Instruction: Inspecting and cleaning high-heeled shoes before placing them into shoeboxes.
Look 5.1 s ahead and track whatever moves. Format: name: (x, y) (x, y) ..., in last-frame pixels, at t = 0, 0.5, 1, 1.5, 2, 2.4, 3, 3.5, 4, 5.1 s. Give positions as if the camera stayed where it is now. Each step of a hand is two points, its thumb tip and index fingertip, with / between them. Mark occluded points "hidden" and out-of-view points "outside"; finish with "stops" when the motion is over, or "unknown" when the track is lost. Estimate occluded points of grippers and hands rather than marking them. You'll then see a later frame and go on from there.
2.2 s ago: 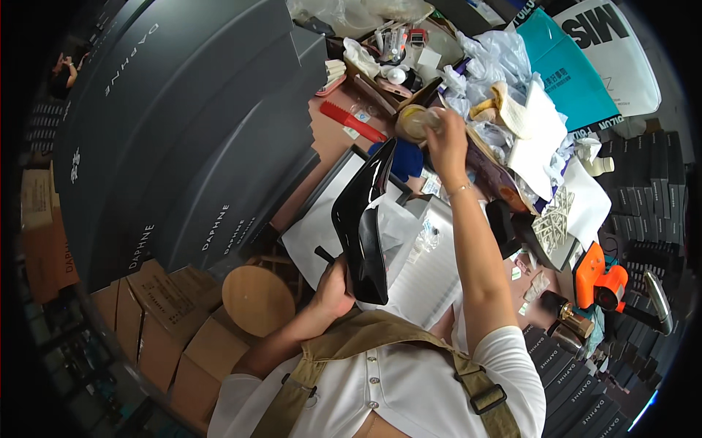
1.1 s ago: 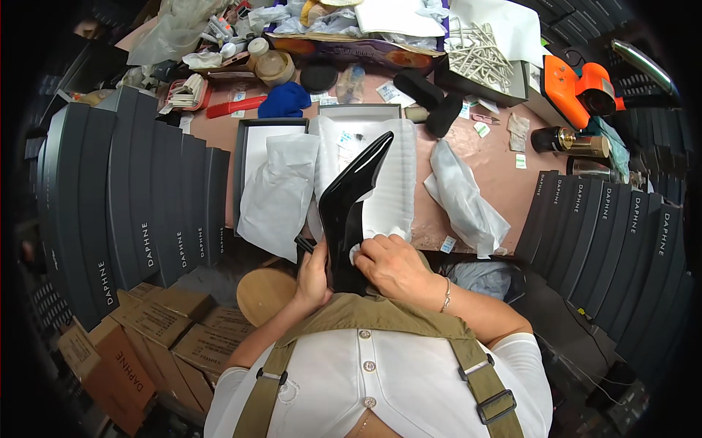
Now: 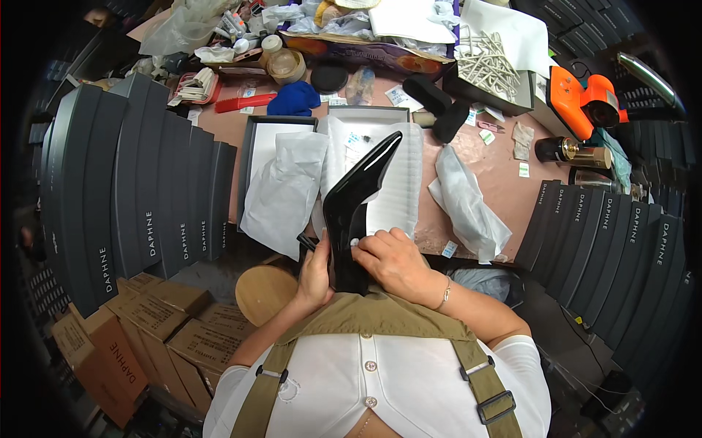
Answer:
black patent high-heeled shoe: (350, 211) (349, 210) (349, 212) (351, 213) (328, 191) (296, 249) (336, 219) (349, 223) (339, 210) (314, 247)
small white wiping cloth: (355, 243) (364, 267) (363, 265) (357, 243) (383, 217) (331, 218) (490, 127) (492, 142) stops
black polishing sponge: (451, 120) (451, 120) (451, 120) (451, 120) (451, 120) (451, 120) (451, 120) (440, 124) (461, 131) (337, 217)
left hand: (322, 232)/(346, 230) (320, 230)/(346, 228) (321, 231)/(347, 231) (321, 231)/(347, 230) (315, 217)/(339, 209) (330, 219)/(348, 216) (331, 183)/(352, 185) (344, 208)/(359, 198) (326, 200)/(345, 190) (317, 212)/(327, 203)
right hand: (370, 268)/(358, 254) (373, 280)/(366, 269) (372, 278)/(362, 266) (367, 269)/(360, 259) (379, 235)/(379, 219) (340, 242)/(332, 228) (493, 134)/(495, 127) (443, 125)/(454, 118) (459, 132)/(460, 123) (348, 240)/(335, 229)

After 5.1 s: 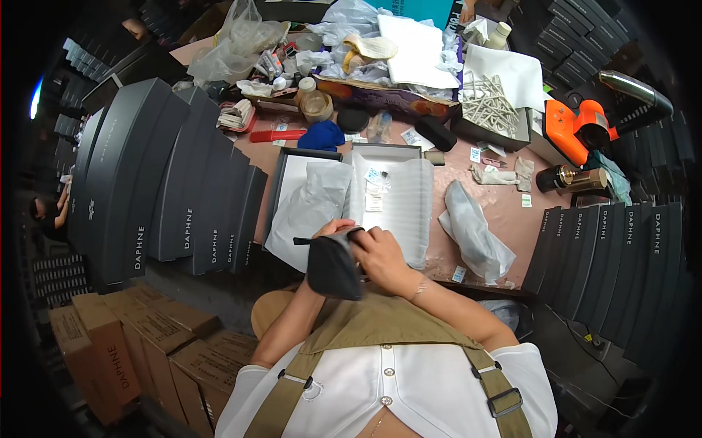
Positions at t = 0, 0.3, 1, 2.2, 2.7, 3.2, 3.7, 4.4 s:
black patent high-heeled shoe: (335, 262) (318, 241) (384, 194) (422, 205) (421, 205) (360, 196) (326, 202) (318, 174)
white fabric shoe bag: (475, 232) (475, 232) (475, 232) (475, 232) (475, 232) (466, 220) (467, 229) (384, 203)
black polishing sponge: (356, 235) (434, 225) (439, 185) stops
left hand: (339, 230)/(348, 223) (325, 213)/(349, 217) (377, 230)/(400, 231) (384, 247)/(385, 247) (392, 245)/(386, 222) (344, 217)/(361, 205) (311, 220)/(337, 203) (341, 181)/(365, 176)
right hand: (366, 255)/(354, 245) (437, 227)/(432, 213) (389, 238)/(388, 204) (445, 219)/(408, 218) (429, 227)/(410, 222) (460, 235)/(478, 207) (476, 237)/(482, 225) (434, 195)/(427, 184)

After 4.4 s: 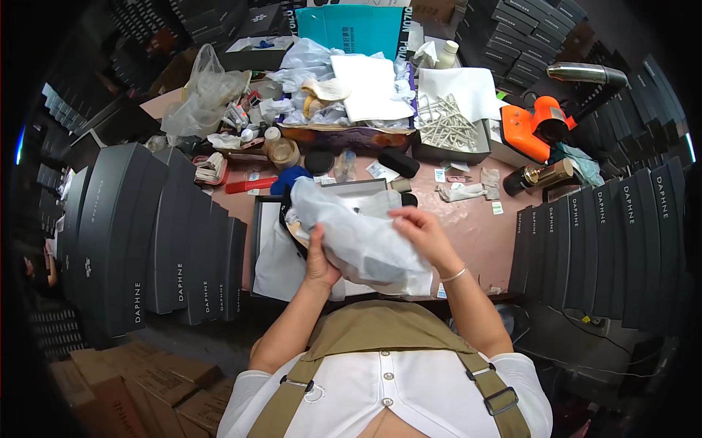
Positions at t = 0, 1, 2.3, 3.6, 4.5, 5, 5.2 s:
black patent high-heeled shoe: hidden (417, 261) (370, 257) (332, 282) (348, 300) (361, 303) (353, 299)
white fabric shoe bag: (360, 238) (289, 199) (360, 231) stops
white toe-shaping insert: hidden (385, 252) hidden hidden (351, 214) stops
white foam strip: hidden hidden hidden (345, 267) (364, 241) stops
left hand: (316, 224)/(338, 216) (211, 187)/(227, 170) (332, 240)/(367, 234) (300, 270)/(328, 262) (294, 245)/(309, 251) (316, 235)/(333, 242) (302, 233)/(318, 242)
right hand: (403, 224)/(395, 215) (456, 258)/(444, 248) (354, 240)/(356, 228) (355, 270)/(356, 262) (307, 282)/(316, 288) (328, 286)/(335, 283) (313, 279)/(323, 280)

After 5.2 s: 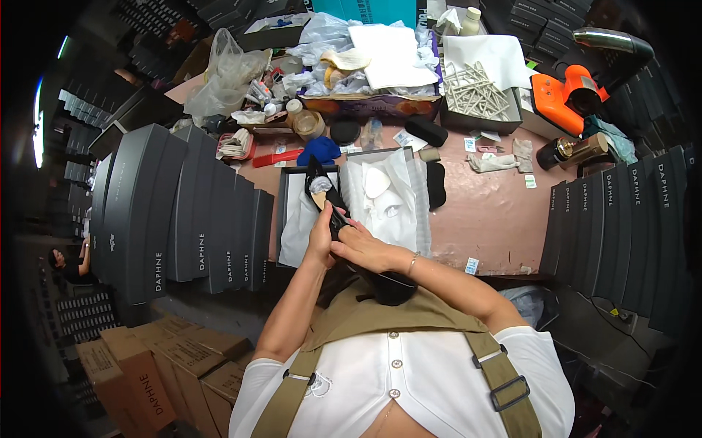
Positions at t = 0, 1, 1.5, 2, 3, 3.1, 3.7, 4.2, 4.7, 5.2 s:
black patent high-heeled shoe: (375, 270) (383, 282) (368, 259) (353, 247) (368, 245) (369, 246) (358, 251) (355, 256) (364, 243) (375, 244)
white toe-shaping insert: (376, 181) (376, 181) (376, 181) (379, 185) (360, 231) (358, 229) (342, 230) (341, 237) (351, 225) (364, 222)
white foam strip: (386, 205) (386, 205) (386, 205) (386, 205) (386, 205) (386, 205) (352, 216) (346, 224) (339, 233) (352, 228)
left hand: (325, 202)/(342, 212) (340, 212)/(355, 222) (327, 210)/(348, 211) (318, 234)/(358, 227) (340, 228)/(364, 221) (340, 230)/(364, 223) (324, 234)/(355, 227) (339, 245)/(358, 245) (349, 232)/(341, 220) (359, 224)/(352, 213)
right hand: (333, 249)/(345, 250) (358, 253)/(366, 248) (372, 271)/(359, 266) (380, 191)/(376, 171) (374, 255)/(371, 250) (369, 246)/(365, 241) (376, 221)/(366, 212) (386, 210)/(386, 193) (371, 250)/(356, 239) (377, 242)/(368, 233)

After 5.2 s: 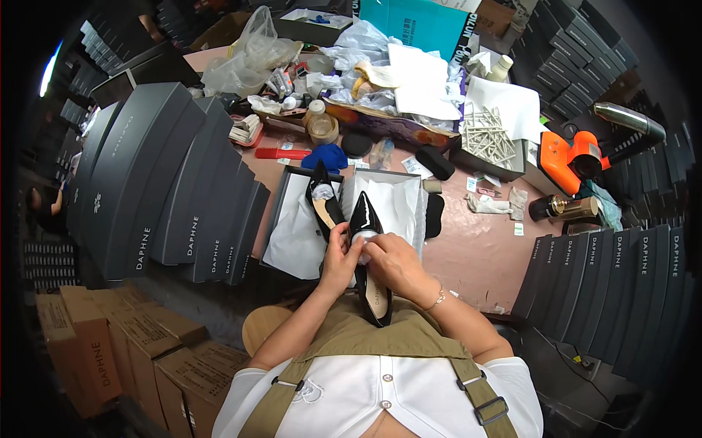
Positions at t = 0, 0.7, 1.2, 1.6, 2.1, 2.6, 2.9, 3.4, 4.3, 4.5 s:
black patent high-heeled shoe: (371, 261) (379, 245) (363, 249) (362, 281) (357, 248) (344, 253) (341, 234) (419, 240) (377, 231) (377, 231)
black polishing sponge: (433, 216) (433, 216) (433, 216) (433, 216) (434, 216) (380, 257) (423, 249) (455, 235) stops
white toe-shaping insert: (364, 237) hidden hidden hidden hidden hidden hidden hidden (372, 222) (372, 222)
white foam strip: (363, 243) (379, 222) (359, 251) (352, 288) (347, 243) (343, 253) (333, 233) (347, 227) (372, 216) (372, 216)
left hand: (360, 238)/(352, 225) (358, 243)/(354, 224) (351, 261)/(386, 269) (368, 241)/(398, 248) (348, 239)/(364, 238) (350, 215)/(369, 223) (335, 210)/(359, 216) (355, 305)/(356, 308) (341, 309)/(343, 304) (324, 293)/(329, 284)
right hand: (375, 260)/(370, 249) (379, 223)/(395, 183) (380, 238)/(371, 213) (416, 230)/(418, 207) (442, 230)/(439, 210) (405, 277)/(393, 261) (434, 262)/(428, 249) (416, 253)/(407, 251) (394, 257)/(390, 252) (395, 266)/(392, 248)

